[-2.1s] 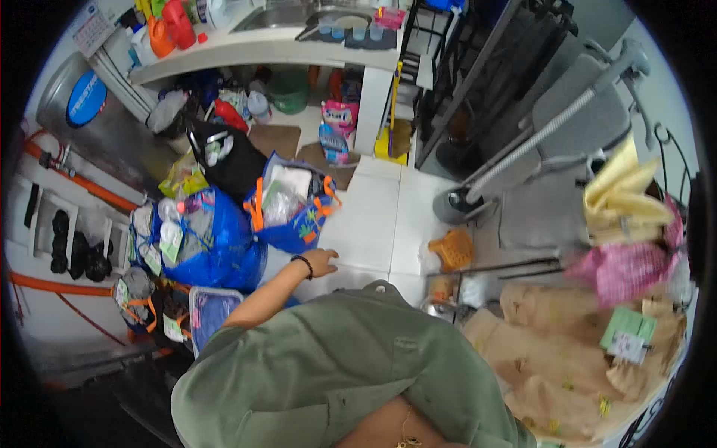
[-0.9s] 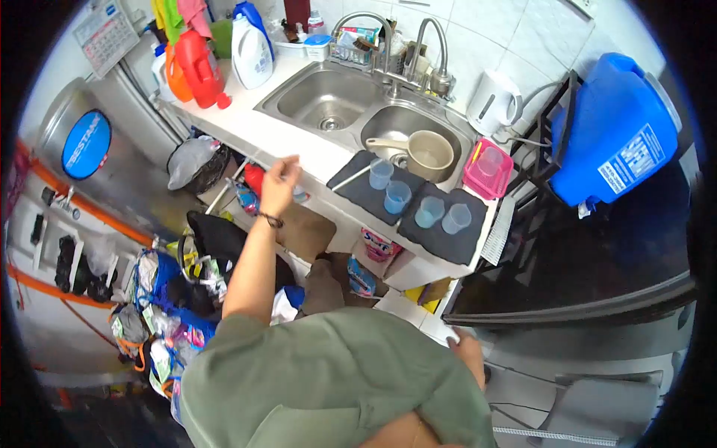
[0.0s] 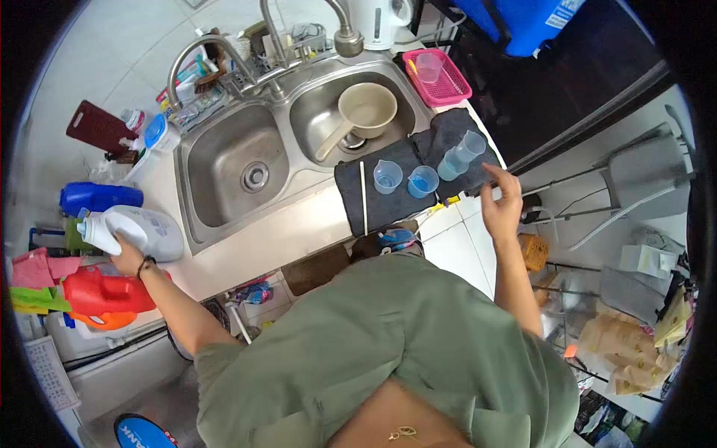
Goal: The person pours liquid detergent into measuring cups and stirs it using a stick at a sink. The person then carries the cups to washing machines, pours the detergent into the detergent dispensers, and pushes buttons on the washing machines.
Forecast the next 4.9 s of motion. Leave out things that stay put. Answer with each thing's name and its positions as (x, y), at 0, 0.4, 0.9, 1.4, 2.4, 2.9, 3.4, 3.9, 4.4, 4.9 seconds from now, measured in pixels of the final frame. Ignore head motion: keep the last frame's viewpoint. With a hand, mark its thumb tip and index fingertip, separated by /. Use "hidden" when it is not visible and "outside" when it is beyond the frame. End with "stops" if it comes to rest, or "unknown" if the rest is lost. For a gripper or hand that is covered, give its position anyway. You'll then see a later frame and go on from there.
white detergent bottle: (140, 233) (203, 229) (323, 210) (337, 197) (367, 188) (369, 188) (361, 191) (353, 200) (334, 195) (313, 189)
clear plastic measuring cup: (422, 181) (422, 181) (418, 160) (411, 169) (431, 173) (434, 175) (432, 175) (428, 160) (426, 129) (418, 165)
left hand: (117, 227)/(117, 242) (177, 218)/(158, 211) (341, 200)/(342, 148) (350, 191)/(366, 147) (381, 183)/(396, 146) (387, 184)/(401, 149) (380, 186)/(396, 150) (364, 196)/(378, 146) (334, 196)/(329, 136) (304, 181)/(292, 129)
right hand: (484, 186)/(485, 168) (426, 198)/(437, 164) (430, 176)/(433, 140) (427, 180)/(427, 146) (442, 188)/(448, 155) (441, 189)/(448, 159) (439, 189)/(446, 157) (435, 178)/(434, 141) (431, 146)/(430, 108) (419, 181)/(420, 145)

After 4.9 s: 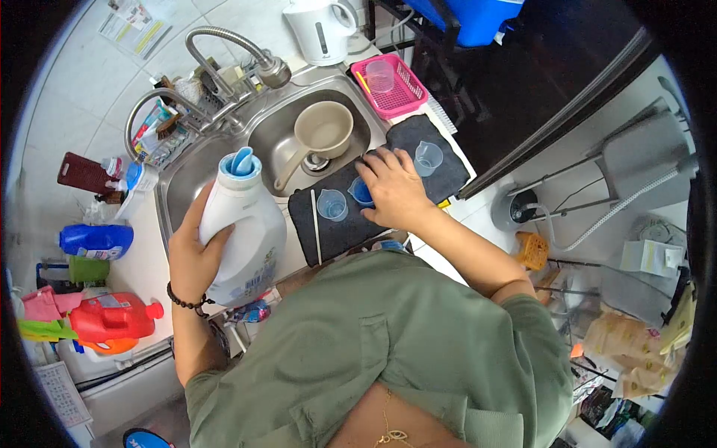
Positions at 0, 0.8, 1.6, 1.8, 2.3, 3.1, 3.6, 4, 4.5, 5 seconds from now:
white detergent bottle: (243, 235) (260, 229) (244, 239) (242, 241) (243, 241) (242, 245) (245, 246) (255, 253) (247, 251) (142, 275)
clear plastic measuring cup: (332, 205) (351, 196) (337, 207) (336, 207) (337, 207) (338, 209) (338, 207) (337, 185) (325, 194) (332, 217)
left hand: (231, 230)/(212, 185) (268, 233)/(280, 188) (253, 238)/(278, 193) (253, 238)/(276, 195) (253, 238)/(275, 196) (255, 243)/(276, 199) (256, 241)/(276, 196) (264, 245)/(267, 193) (237, 257)/(201, 219) (123, 279)/(101, 274)
right hand: (363, 207)/(359, 169) (353, 218)/(355, 179) (340, 224)/(341, 188) (338, 226)/(340, 191) (338, 227)/(340, 191) (339, 229)/(341, 191) (340, 226)/(341, 189) (343, 209)/(338, 166) (336, 214)/(315, 177) (333, 241)/(309, 195)

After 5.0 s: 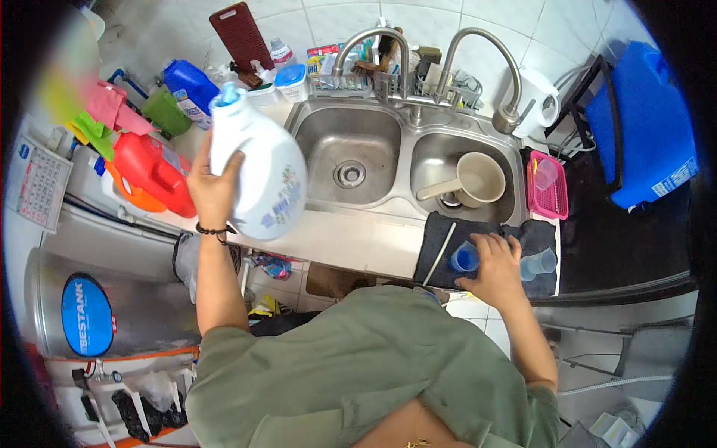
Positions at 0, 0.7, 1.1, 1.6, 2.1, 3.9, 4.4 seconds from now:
white detergent bottle: (258, 168) (224, 127) stops
left hand: (240, 155)/(217, 129) (208, 117)/(184, 116) (306, 111)/(312, 110) (333, 107)/(338, 117) (328, 127)/(331, 130) (324, 159)/(335, 143) (360, 155)/(363, 138)
right hand: (462, 278)/(476, 232) (379, 93)/(391, 83) (353, 114)/(352, 114) (314, 128)/(322, 119) (304, 137)/(309, 132) (351, 150)/(344, 142) (454, 260)/(460, 251)

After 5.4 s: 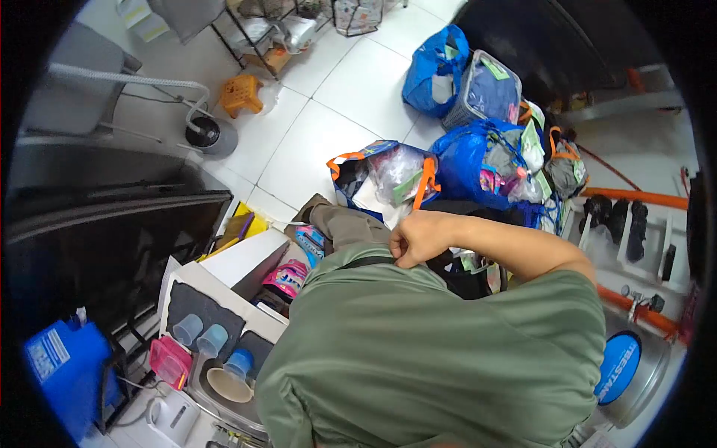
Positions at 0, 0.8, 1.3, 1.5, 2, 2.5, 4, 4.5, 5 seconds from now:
clear plastic measuring cup: (269, 383) (269, 383) (269, 383) (269, 383) (269, 383) (298, 438) outside outside (289, 415)
left hand: (248, 341)/(242, 335) (325, 401)/(324, 395) (401, 393)/(400, 385) (403, 391)/(401, 383) (358, 418)/(349, 418) (323, 436)/(309, 447) outside outside (301, 408)/(288, 418)
right hand: (402, 268)/(403, 255) (345, 275)/(350, 264) (332, 267)/(335, 266) (307, 317)/(306, 318) (286, 384)/(254, 375) (313, 441)/(287, 440) outside outside (295, 370)/(289, 362)

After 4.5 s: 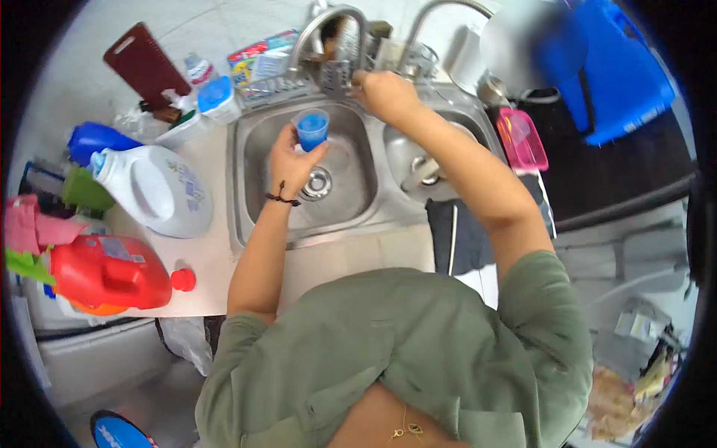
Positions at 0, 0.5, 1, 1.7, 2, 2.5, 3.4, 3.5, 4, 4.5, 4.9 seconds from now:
clear plastic measuring cup: (505, 226) (505, 226) (505, 226) (506, 221) (506, 222) (492, 193) (348, 220) (349, 218) (368, 214) (384, 219) (390, 217)
clear plastic measuring cup: (311, 129) (447, 216) (467, 234) stops
pale stirring stick: (453, 240) (458, 241) (526, 256) (492, 230) (488, 231) (486, 231) (485, 229) (493, 231) (493, 225) (488, 229) (503, 241)
left hand: (327, 144)/(312, 129) (445, 238)/(441, 206) (459, 255)/(467, 224) (486, 231)/(504, 212) (488, 233)/(507, 219) (485, 210)/(490, 185) (354, 234)/(347, 210) (355, 232)/(347, 207) (372, 231)/(365, 204) (387, 235)/(382, 208) (393, 234)/(390, 207)
right hand: (362, 94)/(365, 89) (463, 267)/(468, 265) (536, 264)/(539, 258) (499, 232)/(499, 230) (497, 233)/(498, 233) (496, 232)/(497, 232) (495, 226)/(494, 229) (498, 224)/(498, 226) (497, 222)/(495, 225) (495, 227)/(493, 230) (518, 234)/(515, 236)

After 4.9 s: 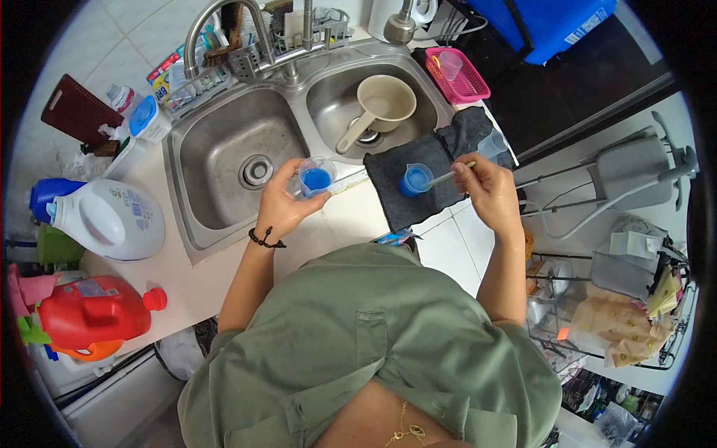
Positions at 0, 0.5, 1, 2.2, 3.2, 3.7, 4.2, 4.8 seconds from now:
clear plastic measuring cup: (314, 178) (267, 154) (190, 115) (224, 133) (381, 179) (384, 179) (390, 182) (387, 176)
pale stirring stick: (448, 175) (299, 144) (234, 97) (265, 116) (405, 162) (411, 159) (410, 161) (410, 166)
metal faucet handle: (266, 67) (266, 67) (253, 55) (265, 67) stops
left hand: (324, 196)/(314, 169) (297, 169)/(281, 146) (228, 123)/(210, 112) (267, 146)/(248, 130) (384, 197)/(374, 164) stops
right hand: (460, 161)/(458, 165) (300, 106)/(297, 115) (245, 62)/(246, 57) (263, 115)/(259, 118) (402, 149)/(405, 158) (408, 150)/(408, 157) (411, 153)/(412, 164) (409, 153)/(415, 166)

